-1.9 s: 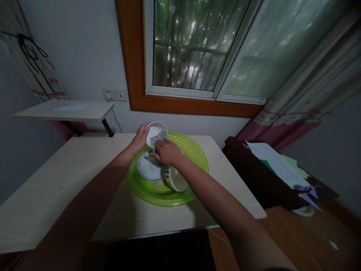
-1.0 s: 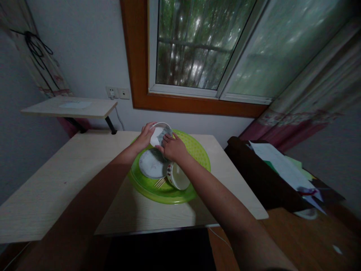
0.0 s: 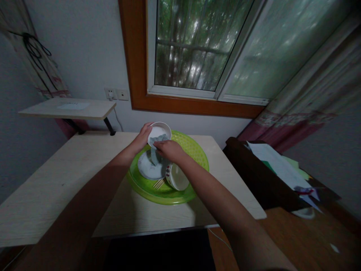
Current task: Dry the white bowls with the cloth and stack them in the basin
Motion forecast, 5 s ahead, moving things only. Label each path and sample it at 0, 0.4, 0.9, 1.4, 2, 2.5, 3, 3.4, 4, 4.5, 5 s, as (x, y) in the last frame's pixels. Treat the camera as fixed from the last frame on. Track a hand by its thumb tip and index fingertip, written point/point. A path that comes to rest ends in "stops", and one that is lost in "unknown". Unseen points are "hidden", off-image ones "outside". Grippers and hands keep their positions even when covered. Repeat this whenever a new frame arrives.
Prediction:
gray-blue cloth: (157, 147) (160, 140) (161, 137) (155, 146) (159, 142) (157, 144) (160, 138) (162, 139) (162, 137) (155, 146) (161, 139)
right hand: (157, 151)/(154, 146) (161, 149)/(161, 150) (162, 147)/(160, 146) (149, 156)/(148, 143) (150, 156)/(153, 145) (151, 152)/(153, 146) (160, 148)/(158, 143) (163, 147)/(160, 145) (162, 146)/(159, 142) (150, 158)/(148, 143) (155, 150)/(158, 143)

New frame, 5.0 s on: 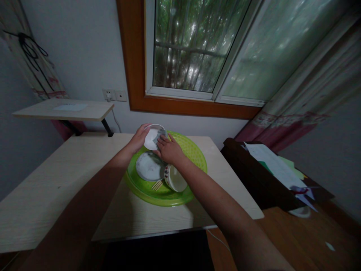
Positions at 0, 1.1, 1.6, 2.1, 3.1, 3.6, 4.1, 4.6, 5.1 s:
gray-blue cloth: (159, 140) (155, 146) (156, 146) (150, 150) (147, 153) (157, 145) (148, 151) (151, 148) (150, 151)
right hand: (154, 152)/(157, 144) (150, 153)/(151, 148) (150, 153)/(154, 149) (147, 155)/(148, 146) (147, 159)/(147, 147) (152, 151)/(158, 143) (148, 163)/(147, 144) (148, 156)/(155, 138) (146, 161)/(155, 152)

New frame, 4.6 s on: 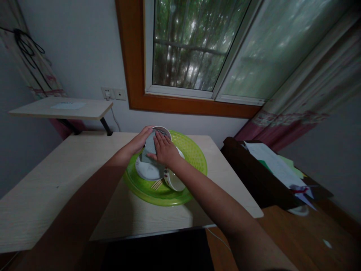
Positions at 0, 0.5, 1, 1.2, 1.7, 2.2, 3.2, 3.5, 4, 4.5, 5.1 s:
small white bowl: (160, 139) (156, 137) (159, 139) (159, 140) (156, 137) (155, 134) (151, 138) (152, 136) stops
gray-blue cloth: (150, 147) (150, 150) (147, 151) (148, 149) (153, 143) (146, 148) (157, 140) (157, 139) (147, 148) (157, 140) (149, 151)
left hand: (152, 130)/(157, 128) (150, 128)/(153, 125) (151, 130)/(155, 128) (152, 131)/(155, 129) (150, 128)/(153, 124) (146, 125)/(150, 122) (149, 129)/(148, 127) (148, 126)/(148, 124) stops
right hand: (147, 155)/(155, 137) (146, 160)/(154, 151) (143, 162)/(146, 142) (144, 159)/(149, 140) (146, 154)/(158, 141) (143, 158)/(145, 142) (157, 147)/(157, 147) (153, 151)/(155, 144) (145, 159)/(145, 141) (148, 152)/(156, 141) (146, 157)/(145, 143)

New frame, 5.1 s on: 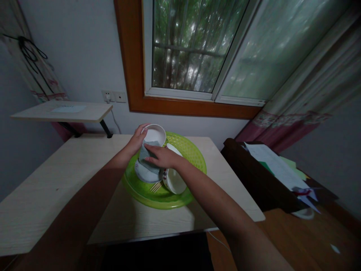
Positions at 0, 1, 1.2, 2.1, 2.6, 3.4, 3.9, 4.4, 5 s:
gray-blue cloth: (148, 153) (147, 153) (149, 153) (147, 155) (155, 146) (158, 145) (161, 142) (151, 149) (157, 144)
right hand: (145, 159)/(144, 145) (145, 159)/(145, 146) (147, 155)/(147, 148) (147, 156)/(145, 146) (150, 151)/(153, 149) (158, 151)/(157, 150) (162, 147)/(159, 147) (147, 160)/(146, 145) (151, 152)/(155, 146)

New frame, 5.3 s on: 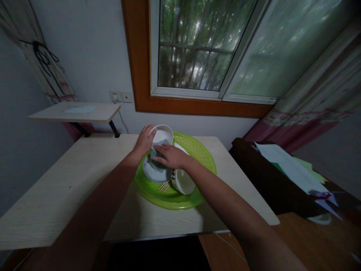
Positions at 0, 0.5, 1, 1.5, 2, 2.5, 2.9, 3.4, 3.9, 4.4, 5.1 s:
gray-blue cloth: (158, 151) (163, 143) (158, 150) (156, 153) (157, 152) (160, 147) (163, 144) (156, 153) (161, 148) (158, 152) (161, 148)
right hand: (154, 159)/(153, 148) (159, 151)/(161, 149) (155, 158)/(154, 147) (154, 158)/(153, 146) (155, 157)/(153, 146) (156, 155)/(156, 146) (158, 153)/(160, 147) (154, 160)/(153, 146) (156, 155)/(156, 147) (155, 158)/(154, 147) (157, 155)/(157, 149)

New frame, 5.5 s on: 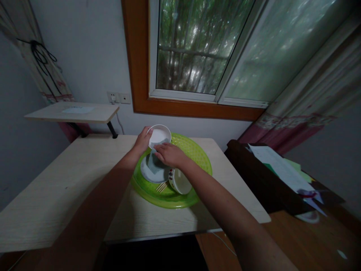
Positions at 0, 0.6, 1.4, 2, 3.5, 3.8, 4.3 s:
gray-blue cloth: (157, 153) (155, 155) (165, 142) (157, 152) (163, 143) (153, 157) (163, 147)
right hand: (155, 154)/(154, 148) (154, 156)/(153, 147) (165, 149)/(164, 149) (152, 159)/(152, 147) (156, 152)/(158, 148) (155, 155)/(151, 145) (160, 153)/(161, 147)

